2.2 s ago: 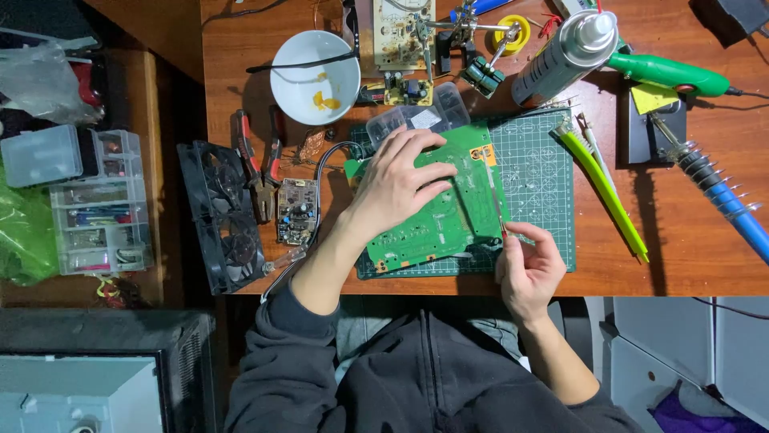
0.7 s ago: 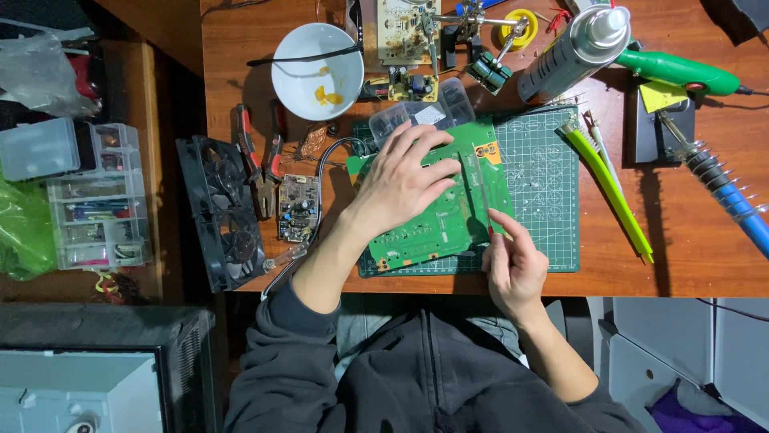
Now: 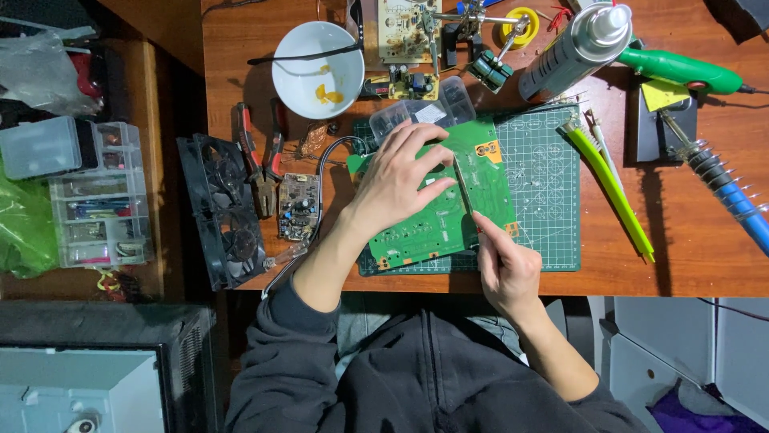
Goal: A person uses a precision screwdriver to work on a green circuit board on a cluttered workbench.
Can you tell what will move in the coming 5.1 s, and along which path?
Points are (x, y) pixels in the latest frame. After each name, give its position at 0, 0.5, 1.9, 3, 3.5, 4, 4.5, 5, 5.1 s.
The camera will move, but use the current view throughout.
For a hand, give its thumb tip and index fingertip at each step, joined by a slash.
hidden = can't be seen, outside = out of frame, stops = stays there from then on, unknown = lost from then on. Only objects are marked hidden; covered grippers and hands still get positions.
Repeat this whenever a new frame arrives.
red-handled precision screwdriver: (469, 204) (468, 202) (468, 207) (524, 115) (526, 109) (537, 95) (520, 112) (513, 117) (512, 118)
right hand: (487, 239)/(476, 219) (485, 237)/(476, 212) (484, 238)/(474, 222) (543, 153)/(538, 132) (547, 135)/(539, 111) (556, 122)/(546, 108) (560, 123)/(542, 115) (553, 127)/(536, 118) (553, 127)/(535, 119)

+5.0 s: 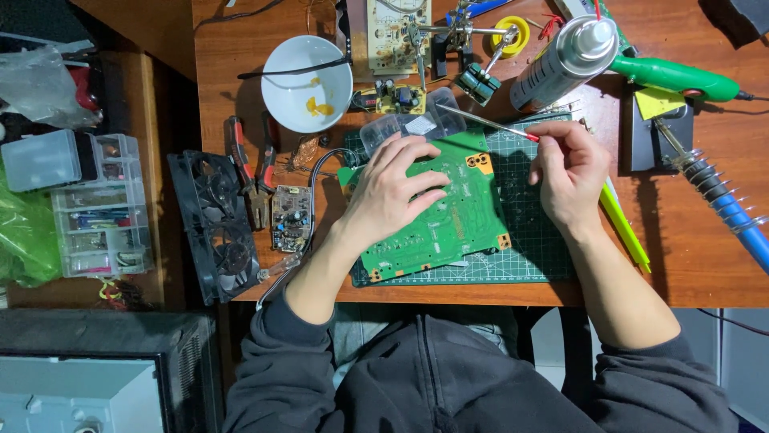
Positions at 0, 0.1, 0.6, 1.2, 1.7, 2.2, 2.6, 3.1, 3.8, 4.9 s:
red-handled precision screwdriver: (505, 129) (504, 130) (502, 133) (499, 135) (497, 138) (494, 140) (489, 146) (484, 150) (484, 155) (476, 177)
right hand: (546, 138)/(528, 130) (545, 139)/(527, 130) (542, 141)/(525, 132) (540, 141)/(524, 132) (538, 144)/(522, 135) (534, 146)/(518, 136) (525, 148)/(509, 140) (502, 149)/(501, 141) (505, 162)/(499, 156) (503, 180)/(491, 174)

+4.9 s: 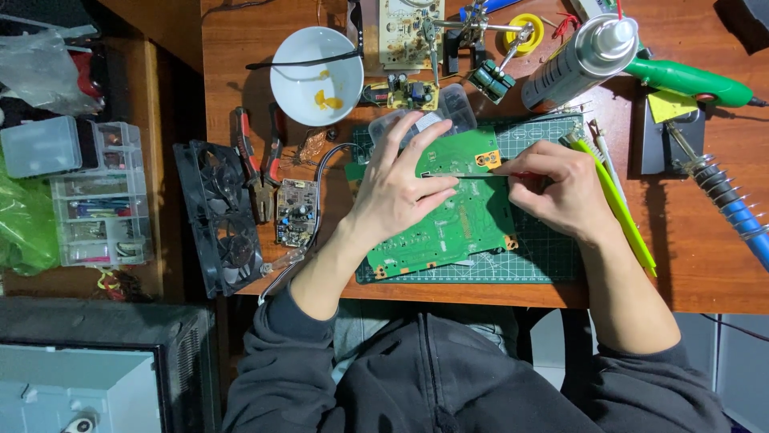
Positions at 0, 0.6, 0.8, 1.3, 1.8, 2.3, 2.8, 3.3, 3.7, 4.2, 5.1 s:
red-handled precision screwdriver: (485, 176) (504, 171) (498, 173) (492, 173) stops
left hand: (458, 186)/(453, 181) (455, 186)/(455, 173) (453, 187)/(455, 163) (454, 186)/(442, 179) (454, 187)/(446, 169) stops
right hand: (512, 180)/(501, 173) (530, 170)/(519, 168) (527, 170)/(517, 168) (526, 167)/(518, 165) (523, 160)/(516, 158) stops

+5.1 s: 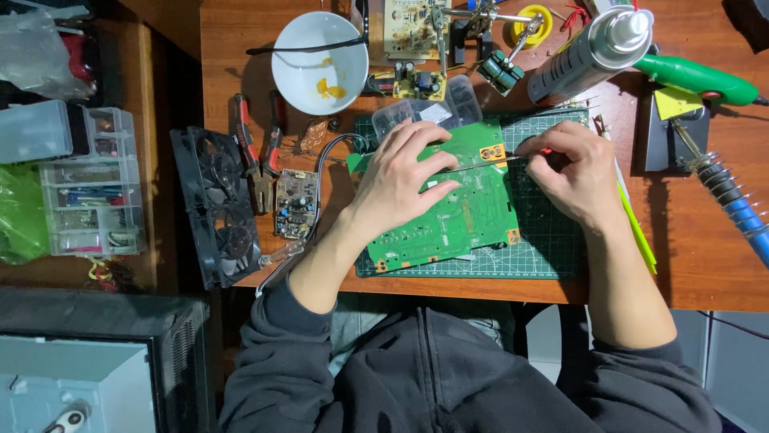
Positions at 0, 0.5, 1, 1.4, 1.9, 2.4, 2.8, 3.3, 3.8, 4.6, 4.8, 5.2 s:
red-handled precision screwdriver: (495, 161) (495, 162) (495, 162) (495, 163) (501, 167) (503, 170) (513, 171) (509, 170) (504, 171) (545, 138) (551, 137) (543, 141)
right hand: (529, 155)/(521, 154) (526, 154)/(520, 153) (523, 156)/(518, 153) (528, 158)/(516, 159) (524, 167)/(514, 165) (528, 172)/(517, 168) (540, 167)/(528, 172) (524, 164)/(520, 165) (518, 165)/(521, 166) (568, 132)/(568, 148) (574, 123)/(573, 143) (561, 125)/(563, 145)

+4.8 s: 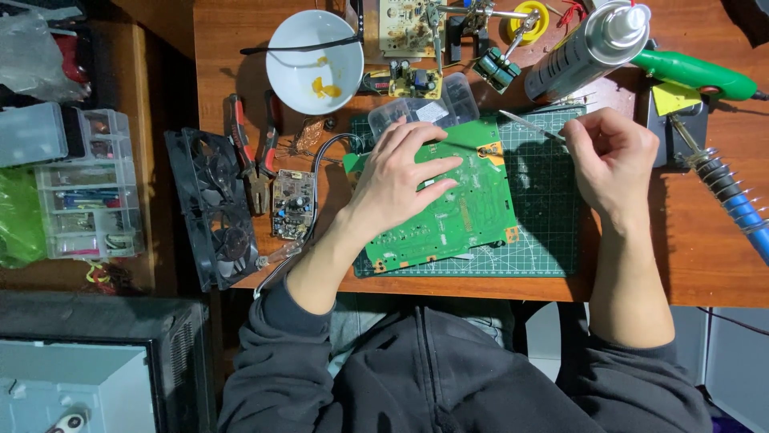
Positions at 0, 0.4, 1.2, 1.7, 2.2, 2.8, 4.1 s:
red-handled precision screwdriver: (549, 135) (541, 139) (535, 145) (530, 147) (520, 154) stops
right hand: (571, 121)/(571, 140) (559, 123)/(561, 142) (551, 126)/(554, 145) (547, 131)/(551, 145) (534, 136)/(542, 150) stops

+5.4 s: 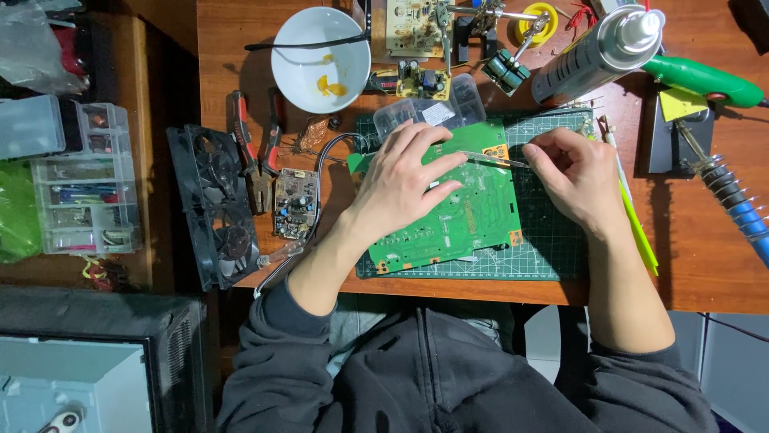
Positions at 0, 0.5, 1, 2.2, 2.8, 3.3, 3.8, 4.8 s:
red-handled precision screwdriver: (513, 164) (513, 164) (513, 164) (515, 161) (532, 161) (506, 169) (512, 165) (509, 146)
left hand: (459, 181)/(462, 155) (459, 181)/(462, 155) (459, 180)/(462, 156) (461, 180)/(463, 155) (459, 184)/(465, 147) (451, 167)/(454, 139) stops
right hand: (527, 149)/(532, 150) (527, 150)/(532, 151) (528, 148)/(533, 151) (530, 146)/(532, 148) (544, 135)/(560, 162) (517, 154)/(531, 157) (527, 146)/(545, 147) (526, 143)/(539, 156)

